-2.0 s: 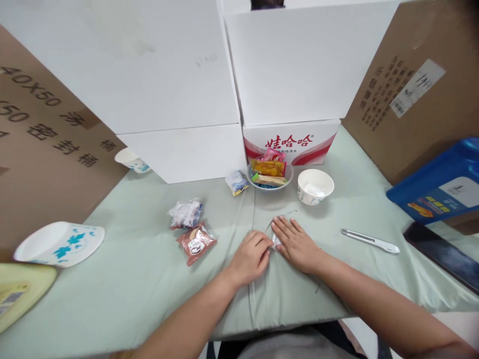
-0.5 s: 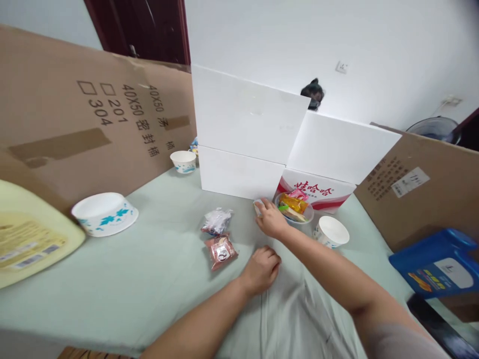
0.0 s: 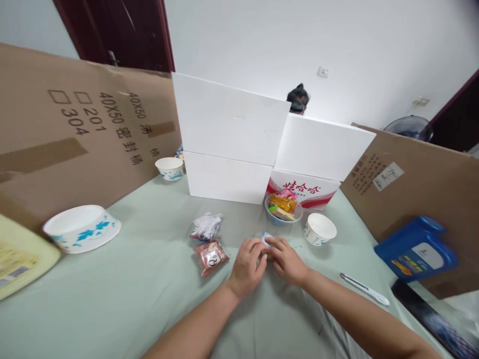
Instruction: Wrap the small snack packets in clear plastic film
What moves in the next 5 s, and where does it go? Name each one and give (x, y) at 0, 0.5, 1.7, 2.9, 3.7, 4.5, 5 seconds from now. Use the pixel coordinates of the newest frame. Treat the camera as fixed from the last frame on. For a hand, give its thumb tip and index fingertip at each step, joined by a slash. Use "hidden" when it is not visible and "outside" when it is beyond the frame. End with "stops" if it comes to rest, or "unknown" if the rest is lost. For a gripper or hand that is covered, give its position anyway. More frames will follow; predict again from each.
blue snack packet: (266, 239) (293, 265) (288, 255) (291, 265) (301, 277) (299, 283) (298, 295)
clear plastic film sheet: (266, 238) (294, 263) (288, 253) (288, 271) (292, 287) (308, 281) (299, 296)
white utility knife: (365, 289) (353, 280) (349, 282) stops
left hand: (265, 257)/(271, 251) (276, 286)/(290, 268) (277, 276)/(282, 259) (272, 267)/(278, 263) (280, 321)/(286, 328) (281, 284)/(286, 278) (290, 307)/(291, 313)
right hand: (275, 260)/(263, 253) (352, 283)/(347, 275) (285, 280)/(274, 268) (301, 270)/(295, 255) (321, 317)/(321, 323) (304, 306)/(296, 298) (297, 308)/(295, 272)

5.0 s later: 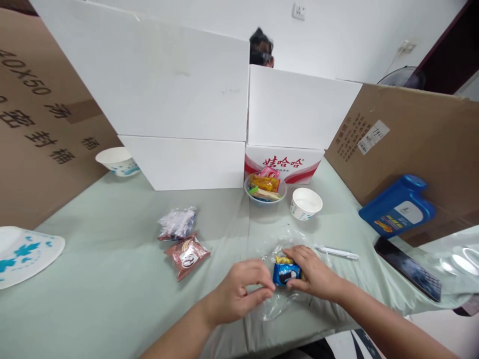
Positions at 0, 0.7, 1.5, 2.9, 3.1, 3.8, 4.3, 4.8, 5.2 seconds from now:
blue snack packet: (287, 272) (287, 196) (279, 247) (273, 187) (284, 172) (281, 183) stops
clear plastic film sheet: (286, 277) (278, 212) (267, 254) (288, 253) (290, 253) (281, 259) (269, 294) (280, 289) (284, 291)
left hand: (273, 298)/(276, 300) (265, 278)/(261, 256) (261, 277)/(269, 262) (259, 275)/(270, 264) (260, 277)/(270, 265) (264, 271)/(271, 268) (267, 272)/(269, 255) (262, 270)/(260, 240) (274, 320)/(282, 270)
right hand: (286, 286)/(281, 253) (283, 205)/(285, 192) (283, 250)/(277, 235) (274, 193)/(272, 184) (282, 179)/(276, 172) (276, 261)/(273, 245) (281, 318)/(268, 259) (300, 234)/(298, 226) (294, 224)/(300, 226)

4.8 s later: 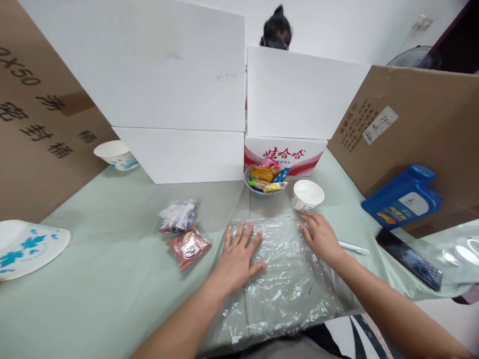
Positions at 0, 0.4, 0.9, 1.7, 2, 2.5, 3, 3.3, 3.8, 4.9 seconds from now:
clear plastic film sheet: (281, 279) (284, 281) (277, 278) (282, 266) (279, 262) (271, 255) (276, 255) (274, 257) (278, 254) (280, 253)
left hand: (263, 261)/(261, 232) (274, 308)/(282, 261) (267, 299)/(273, 251) (252, 326)/(259, 312) (251, 307)/(252, 305) (240, 241)/(241, 234) (274, 281)/(277, 250) (272, 284)/(276, 249) (269, 299)/(267, 269) (246, 242)/(243, 241)
right hand: (301, 226)/(298, 219) (295, 216)/(301, 218) (294, 245)/(291, 228) (339, 310)/(328, 305) (331, 265)/(323, 270) (304, 232)/(303, 230) (306, 230)/(305, 227) (290, 247)/(288, 227) (309, 296)/(299, 259) (319, 249)/(317, 245)

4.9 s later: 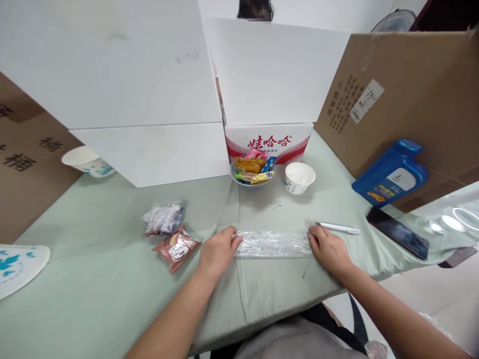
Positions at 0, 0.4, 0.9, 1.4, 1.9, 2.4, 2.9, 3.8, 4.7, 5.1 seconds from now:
clear plastic film sheet: (273, 243) (277, 242) (277, 243) (282, 245) (289, 265) (278, 246) (277, 240) (272, 237) (269, 236) (262, 234)
left hand: (238, 237)/(235, 236) (244, 232)/(242, 227) (239, 232)/(236, 222) (263, 264)/(270, 245) (279, 300)/(288, 282) (271, 290)/(280, 280) (269, 288)/(285, 270) (267, 264)/(271, 266) (259, 258)/(269, 246) (258, 257)/(267, 244)
right hand: (311, 234)/(310, 231) (315, 236)/(312, 232) (314, 237)/(313, 228) (312, 301)/(306, 250) (324, 307)/(309, 312) (276, 231)/(271, 224) (279, 224)/(276, 223) (276, 271)/(271, 251) (272, 230)/(272, 224) (266, 238)/(257, 232)

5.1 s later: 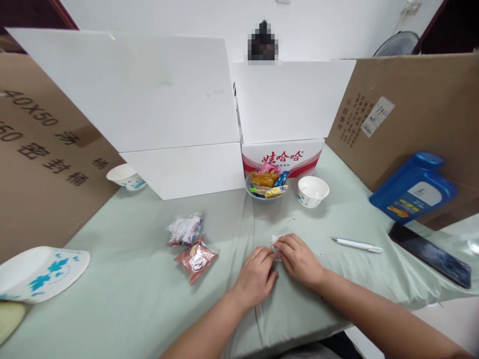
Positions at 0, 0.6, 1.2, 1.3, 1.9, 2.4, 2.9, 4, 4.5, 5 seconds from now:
clear plastic film sheet: (276, 247) (295, 216) hidden hidden hidden hidden hidden hidden hidden hidden
reddish-brown snack packet: (197, 259) (197, 259) (197, 259) (197, 259) (241, 260) (275, 246) (274, 246) (283, 247) (289, 244) (282, 247)
clear plastic film sheet: (197, 259) (197, 259) (197, 259) (197, 259) (241, 260) (275, 244) (274, 244) (284, 244) (287, 245) (281, 245)
white utility knife: (357, 244) (357, 244) (352, 246) (351, 246) (346, 247) (342, 245) (305, 249) (354, 271) stops
left hand: (273, 271)/(282, 257) (272, 270)/(279, 266) (276, 272)/(279, 262) (270, 268)/(273, 257) (232, 259)/(235, 252) (263, 243)/(265, 232) (263, 246)/(267, 241) (260, 237)/(260, 241) (259, 247)/(262, 238) (271, 258)/(279, 258)
right hand: (280, 251)/(272, 245) (299, 222)/(291, 219) (320, 213)/(317, 209) (330, 231)/(327, 227) (349, 250)/(343, 242) (343, 250)/(336, 241) (314, 249)/(306, 243) (314, 235)/(310, 231) (311, 242)/(307, 230) (292, 247)/(289, 244)

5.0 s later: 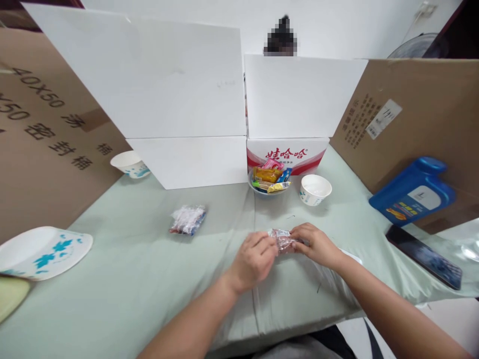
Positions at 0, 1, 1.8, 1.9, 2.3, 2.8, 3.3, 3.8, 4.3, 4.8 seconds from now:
reddish-brown snack packet: (282, 241) (287, 245) (298, 299) (312, 294) (304, 185) (264, 179) stops
clear plastic film sheet: (281, 239) (288, 243) (286, 263) (283, 264) (283, 264) (283, 264) (272, 264) (271, 258) (276, 263) (277, 249)
left hand: (271, 251)/(279, 251) (268, 243)/(274, 235) (283, 273)/(286, 246) (283, 285)/(286, 249) unknown
right hand: (292, 242)/(288, 239) (284, 229)/(284, 222) (309, 313)/(289, 282) (324, 302)/(300, 281) (308, 194)/(298, 178) (274, 210)/(270, 203) (278, 248)/(281, 216) (298, 287)/(290, 256) (332, 280)/(324, 279) (319, 263)/(312, 253)

